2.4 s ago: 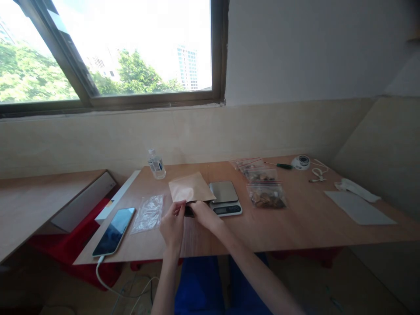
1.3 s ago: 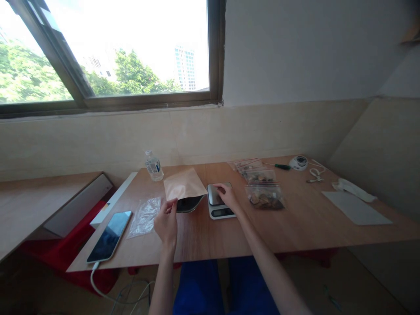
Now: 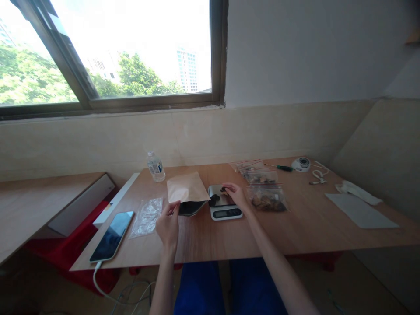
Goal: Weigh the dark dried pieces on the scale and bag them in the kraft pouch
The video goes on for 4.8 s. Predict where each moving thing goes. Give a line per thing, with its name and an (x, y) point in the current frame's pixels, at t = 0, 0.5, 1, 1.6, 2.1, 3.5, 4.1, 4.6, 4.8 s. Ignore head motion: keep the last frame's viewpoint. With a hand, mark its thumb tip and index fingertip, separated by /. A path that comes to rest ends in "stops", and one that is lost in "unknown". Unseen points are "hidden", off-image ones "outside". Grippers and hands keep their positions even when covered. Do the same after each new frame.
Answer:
right hand: (225, 189)/(223, 185) (227, 185)/(225, 183) (228, 186)/(226, 184) (231, 186)/(227, 183) (231, 184)/(227, 181) (223, 196)/(219, 191) (197, 212)/(195, 204) unknown

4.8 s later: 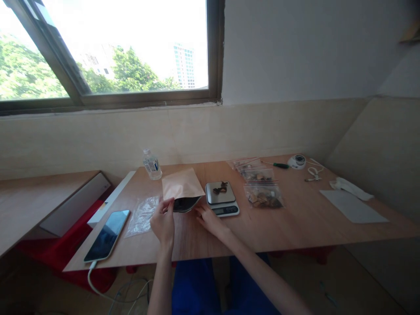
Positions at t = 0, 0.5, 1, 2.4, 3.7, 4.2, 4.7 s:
kraft paper pouch: (182, 187) (183, 188) (183, 188) (188, 191) stops
left hand: (172, 202)/(172, 199) (173, 201)/(174, 199) (174, 202)/(174, 199) (182, 206)/(183, 204) (180, 209)/(184, 203) (182, 210)/(186, 205) (178, 206)/(180, 201)
right hand: (198, 217)/(193, 210) (192, 225)/(192, 224) (220, 197)/(219, 192) unknown

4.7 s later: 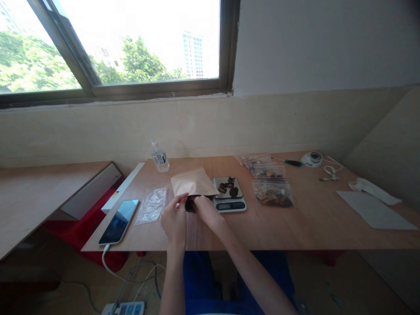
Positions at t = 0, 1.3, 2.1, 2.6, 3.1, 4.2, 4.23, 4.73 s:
dark dried strip: hidden (212, 192) (218, 189) (222, 191) stops
left hand: (184, 199)/(187, 194) (182, 195)/(185, 191) (177, 193)/(179, 189) (175, 194)/(177, 190) (177, 195)/(178, 191) (175, 195)/(177, 191) (175, 195)/(177, 191) (180, 197)/(183, 193)
right hand: (196, 203)/(190, 205) (212, 196)/(215, 190) (216, 193)/(213, 190) (205, 206)/(198, 205) (207, 206)/(199, 204) (231, 194)/(228, 194) (231, 194)/(228, 194) (196, 211)/(187, 205)

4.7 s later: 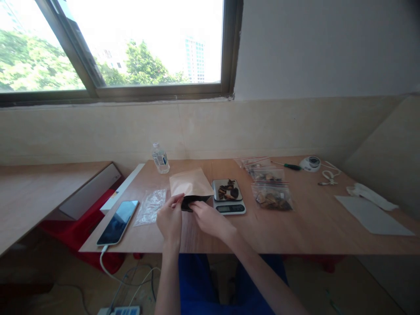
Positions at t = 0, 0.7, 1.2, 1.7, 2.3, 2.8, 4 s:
kraft paper pouch: (191, 186) (191, 188) (187, 183) (187, 184) (185, 184) (182, 182) (182, 180)
left hand: (180, 198)/(183, 195) (181, 202)/(182, 198) (175, 194)/(176, 191) (177, 195)/(179, 193) (172, 195)/(172, 191) (167, 193)/(167, 189) (168, 190)/(167, 187)
right hand: (196, 213)/(186, 207) (190, 205)/(183, 202) (199, 209)/(189, 204) (218, 180)/(214, 177) (221, 179)/(216, 177) (205, 189)/(202, 190) (238, 177)/(235, 180)

